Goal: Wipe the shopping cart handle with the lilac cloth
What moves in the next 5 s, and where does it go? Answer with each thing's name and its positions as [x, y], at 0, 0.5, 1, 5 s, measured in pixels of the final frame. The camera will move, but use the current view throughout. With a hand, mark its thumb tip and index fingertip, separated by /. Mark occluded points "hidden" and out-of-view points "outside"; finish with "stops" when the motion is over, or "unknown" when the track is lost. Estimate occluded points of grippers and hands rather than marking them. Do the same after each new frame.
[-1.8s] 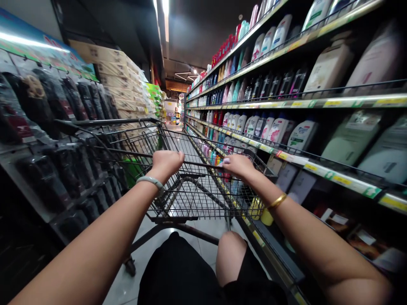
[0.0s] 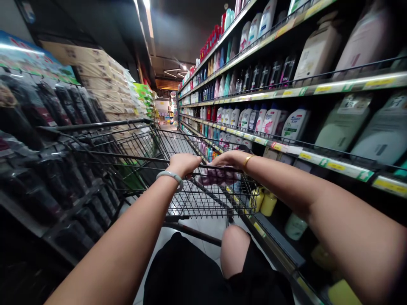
lilac cloth: [216, 174] [214, 166] hidden hidden
left hand: [200, 159]/[193, 172] [194, 158]/[187, 173] [188, 157]/[180, 173] [216, 188]/[206, 203]
right hand: [209, 173]/[217, 178] [205, 163]/[205, 165] unknown

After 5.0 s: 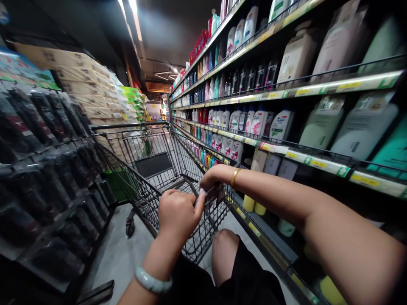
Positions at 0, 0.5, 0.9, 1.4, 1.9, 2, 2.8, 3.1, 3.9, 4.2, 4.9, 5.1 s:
black wire shopping cart: [170, 182] [168, 181] [169, 180] [171, 181] [189, 180] [191, 180] [192, 172] [188, 170] stops
lilac cloth: hidden hidden [221, 185] [234, 150] [239, 177] [242, 179] [212, 185] [208, 190] [223, 187] [216, 189] [219, 188] [219, 189]
left hand: [205, 194]/[195, 209] [206, 197]/[194, 213] [207, 197]/[195, 213] [207, 195]/[195, 211] [205, 193]/[191, 211] [206, 192]/[192, 209] [203, 178]/[191, 192] [206, 175]/[195, 187] stops

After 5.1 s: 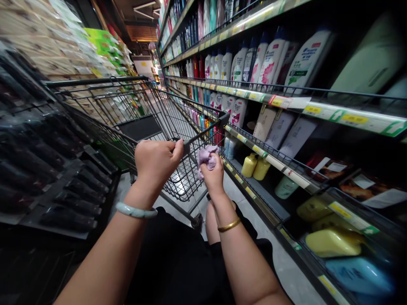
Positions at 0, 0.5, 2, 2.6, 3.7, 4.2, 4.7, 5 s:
black wire shopping cart: [157, 140] [157, 140] [160, 140] [170, 139] [168, 141] [171, 140] [172, 139] [174, 135]
lilac cloth: [207, 158] [200, 157] [200, 156] [201, 149] [211, 152] [211, 152] [213, 154] [216, 152]
left hand: [182, 141]/[174, 157] [182, 142]/[174, 157] [180, 143]/[171, 160] [176, 149]/[159, 168] [180, 162]/[154, 175] [174, 160]/[152, 172] [170, 161]/[152, 166] [200, 151]/[190, 137]
right hand: [204, 164]/[207, 156] [198, 165]/[199, 155] [194, 164]/[198, 154] [199, 158]/[202, 149] [209, 157]/[213, 148] [207, 159]/[213, 148] [212, 157]/[214, 146] [215, 156]/[222, 146]

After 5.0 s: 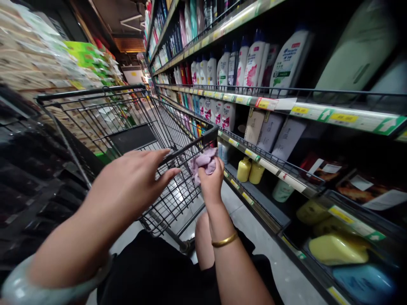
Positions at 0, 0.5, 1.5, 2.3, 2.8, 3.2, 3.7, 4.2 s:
black wire shopping cart: [145, 152] [150, 150] [150, 150] [152, 149] [149, 149] [153, 149] [149, 147] [151, 146]
lilac cloth: [203, 163] [206, 160] [194, 166] [182, 174] [195, 170] [163, 190] [162, 188] [187, 172]
left hand: [178, 169]/[169, 151] [176, 158]/[161, 166] [169, 151]/[157, 158] [174, 148]/[162, 155] [171, 149]/[161, 155] [170, 149]/[160, 155] [171, 148]/[162, 153] [163, 147]/[152, 153]
right hand: [202, 168]/[210, 155] [205, 164]/[210, 152] [195, 172]/[198, 163] [180, 181]/[185, 171] [195, 176]/[199, 167] [162, 200]/[163, 184] [161, 198]/[160, 186] [186, 184]/[186, 173]

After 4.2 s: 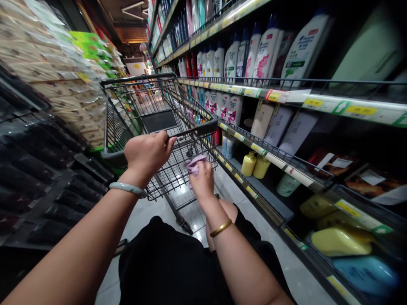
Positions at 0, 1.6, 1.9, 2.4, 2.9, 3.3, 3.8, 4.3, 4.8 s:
black wire shopping cart: [162, 137] [154, 141] [152, 142] [149, 140] [150, 140] [151, 141] [141, 147] [135, 149] [131, 149]
lilac cloth: [195, 164] [203, 164] [201, 165] [202, 160] [199, 158] [190, 159] [180, 166] [179, 163] [175, 151]
left hand: [174, 138]/[163, 144] [143, 146]/[128, 160] [141, 148]/[124, 162] [156, 144]/[151, 149] [194, 136]/[181, 147] [178, 143]/[166, 157] [166, 150]/[153, 167] [161, 152]/[151, 168] [156, 154]/[145, 169]
right hand: [194, 175]/[194, 165] [201, 168]/[204, 162] [202, 164]/[203, 156] [202, 162]/[202, 154] [200, 161]/[201, 153] [191, 164]/[191, 155] [183, 171]/[183, 160] [181, 170]/[178, 160] [175, 155]/[171, 146]

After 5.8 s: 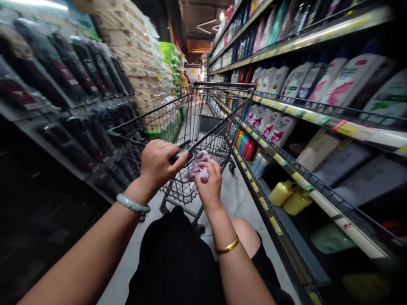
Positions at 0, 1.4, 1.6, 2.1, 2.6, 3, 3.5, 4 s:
black wire shopping cart: [191, 146] [191, 146] [195, 147] [194, 149] [187, 148] [177, 151] [173, 156] [174, 152]
lilac cloth: [200, 165] [197, 166] [191, 167] [175, 167] [159, 128] [151, 139] [144, 141] [124, 144]
left hand: [186, 152]/[178, 157] [178, 148]/[171, 156] [175, 151]/[165, 159] [172, 156]/[155, 163] [168, 161]/[153, 161] [156, 159]/[147, 152] [135, 155]/[134, 155] [114, 141]/[121, 155]
right hand: [201, 173]/[199, 165] [198, 171]/[198, 161] [192, 172]/[189, 161] [182, 173]/[180, 158] [163, 137]/[162, 123] [140, 140]/[156, 144] [139, 142]/[149, 143] [122, 156]/[122, 144]

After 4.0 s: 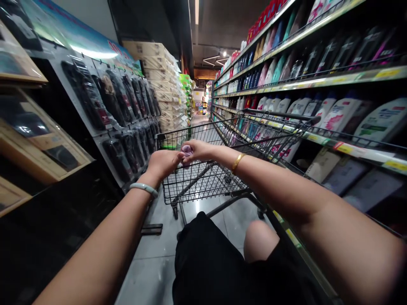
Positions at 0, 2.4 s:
lilac cloth: [186, 154] [235, 141]
left hand: [186, 152]/[178, 163] [250, 208]/[245, 206]
right hand: [186, 163]/[184, 154] [228, 144]/[230, 140]

